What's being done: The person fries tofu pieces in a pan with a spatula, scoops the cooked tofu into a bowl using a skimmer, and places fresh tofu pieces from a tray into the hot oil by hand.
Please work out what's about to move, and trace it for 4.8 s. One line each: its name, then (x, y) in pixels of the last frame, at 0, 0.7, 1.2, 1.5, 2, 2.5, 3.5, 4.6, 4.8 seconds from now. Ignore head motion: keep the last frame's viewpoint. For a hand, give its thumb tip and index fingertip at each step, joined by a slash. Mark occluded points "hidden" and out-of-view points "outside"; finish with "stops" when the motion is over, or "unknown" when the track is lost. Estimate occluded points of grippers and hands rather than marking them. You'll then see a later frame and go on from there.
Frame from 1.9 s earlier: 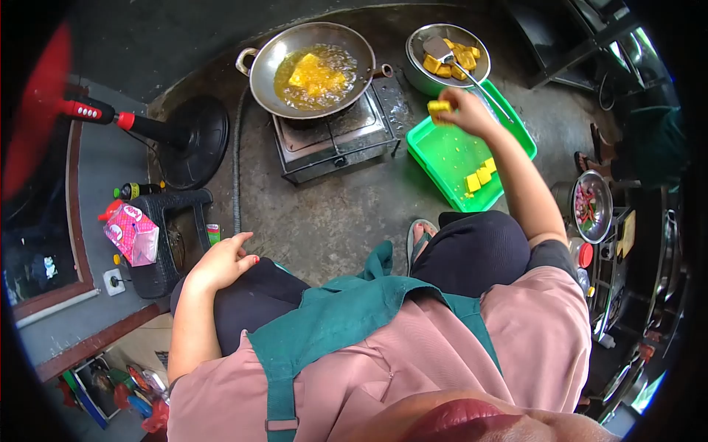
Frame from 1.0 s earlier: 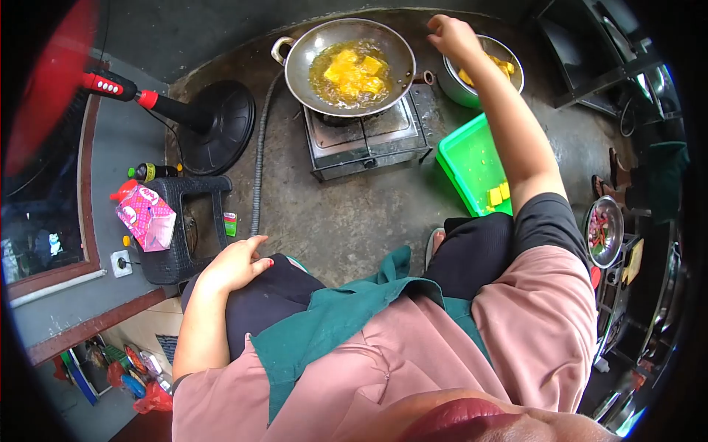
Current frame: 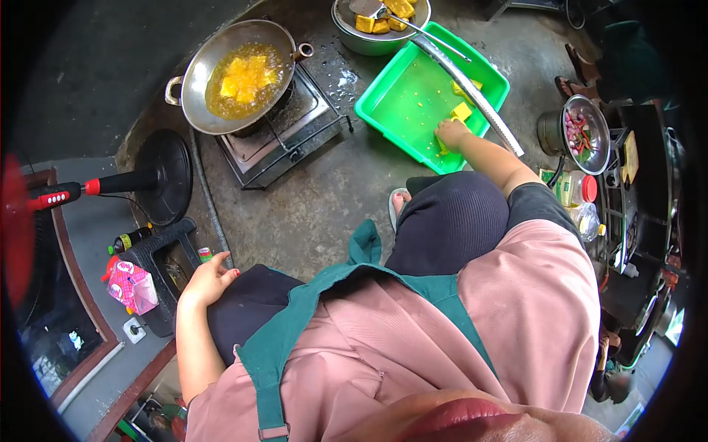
green plastic tray: (431, 99) (431, 99) (431, 99) (431, 99) (431, 99) (431, 99) (400, 165) (362, 186) (362, 186)
yellow tofu piece: (444, 144) (395, 110) (301, 27) (248, 36) (253, 101) (243, 108) hidden hidden hidden
yellow tofu piece: hidden hidden hidden hidden hidden (363, 221) (363, 221) (363, 221) (366, 294)
left hand: (236, 274)/(227, 253) (228, 289)/(217, 260) (205, 365)/(178, 351) (240, 415)/(207, 400) (272, 365)/(261, 335) (268, 355)/(255, 324) (296, 369)/(283, 344) (300, 357)/(292, 330) (303, 354)/(295, 327)
right hand: (447, 141)/(441, 137) (401, 114)/(403, 100) (303, 20)/(316, 18) (250, 32)/(265, 27) (257, 96)/(257, 84) (318, 98)/(314, 93) (383, 234)/(383, 220) (397, 198)/(390, 189) (391, 204)/(385, 192)

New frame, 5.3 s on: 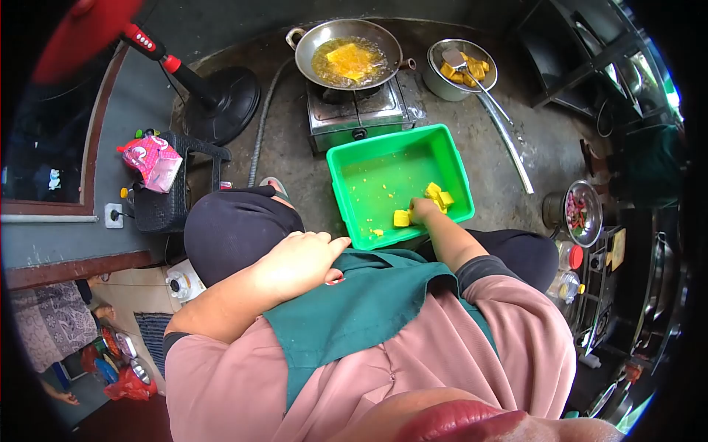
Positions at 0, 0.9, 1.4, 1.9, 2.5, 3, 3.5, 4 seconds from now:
yellow tofu piece: (414, 213) (341, 75) (324, 63) (324, 63) (324, 63) (324, 63) (324, 63) hidden
yellow tofu piece: (402, 218) (402, 218) (402, 218) (402, 218) (388, 225) (390, 197) (351, 72) (329, 75)
left hand: (333, 276)/(342, 240) (306, 254)/(313, 211) (299, 259)/(306, 213) (316, 268)/(329, 228) (334, 257)/(350, 220) (331, 248)/(342, 208) (320, 246)/(331, 204) (312, 250)/(324, 207)
right hand: (414, 218)/(414, 209) (341, 76)/(348, 65) (322, 61)/(319, 55) (402, 199)/(404, 190) (389, 229)/(390, 218) (391, 202)/(391, 194) (352, 74)/(354, 64) (342, 73)/(339, 65)

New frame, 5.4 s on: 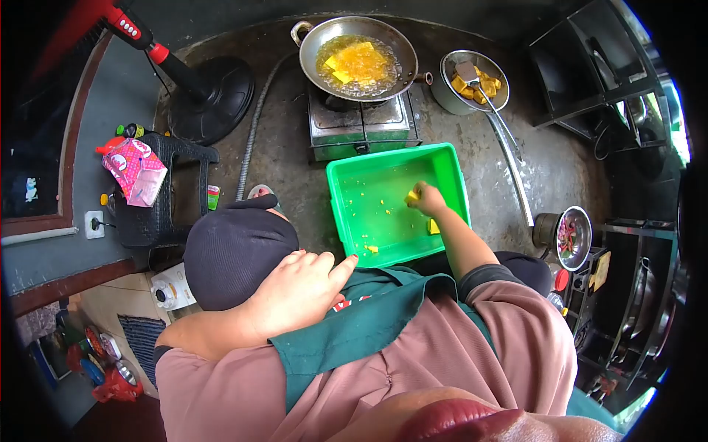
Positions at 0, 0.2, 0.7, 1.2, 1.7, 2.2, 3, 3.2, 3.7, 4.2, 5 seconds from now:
yellow tofu piece: (413, 198) (411, 157) (396, 56) hidden hidden hidden hidden hidden hidden hidden hidden
yellow tofu piece: (441, 217) (441, 217) (441, 217) (441, 217) (437, 211) (433, 205) (414, 159) (392, 90) (348, 79) (312, 56) (327, 49)
left hand: (335, 302)/(349, 259) (331, 300)/(343, 257) (320, 288)/(326, 244) (320, 285)/(333, 245) (341, 300)/(358, 258) (338, 296)/(354, 256) (329, 295)/(335, 252) (323, 292)/(330, 251) (316, 298)/(326, 254) (301, 290)/(309, 247) (325, 303)/(337, 261)
right hand: (412, 206)/(417, 193) (410, 163)/(414, 152) (402, 59)/(407, 54) (447, 73)/(453, 73) (437, 208)/(442, 208) (433, 206)/(441, 200) (414, 158)/(414, 148) (394, 92)/(396, 82) (352, 75)/(347, 70) (321, 43)/(309, 41) (438, 215)/(434, 211)

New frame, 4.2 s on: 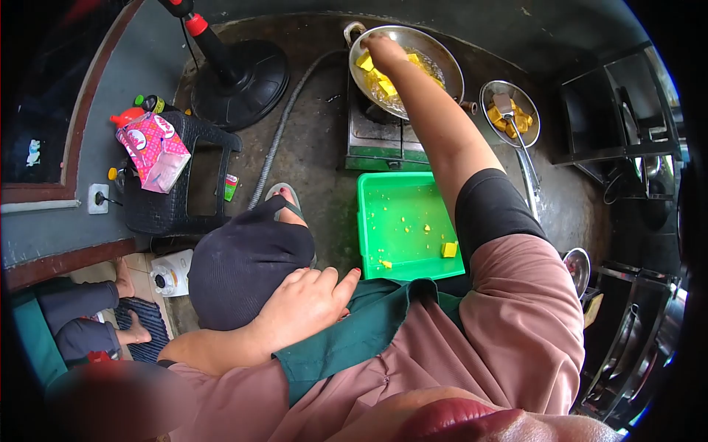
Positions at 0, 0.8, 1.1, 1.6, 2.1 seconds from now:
yellow tofu piece: (365, 62) (382, 57) (388, 56) stops
yellow tofu piece: (449, 250) (449, 250) (450, 251) (464, 210) (449, 71)
left hand: (339, 314)/(353, 273) (362, 328)/(381, 290) (369, 326)/(389, 286) (364, 315)/(381, 273) (352, 301)/(365, 258)
right hand: (375, 50)/(363, 45) (453, 239)/(450, 235) (446, 252)/(446, 242) (460, 217)/(462, 207) (449, 74)/(454, 71)

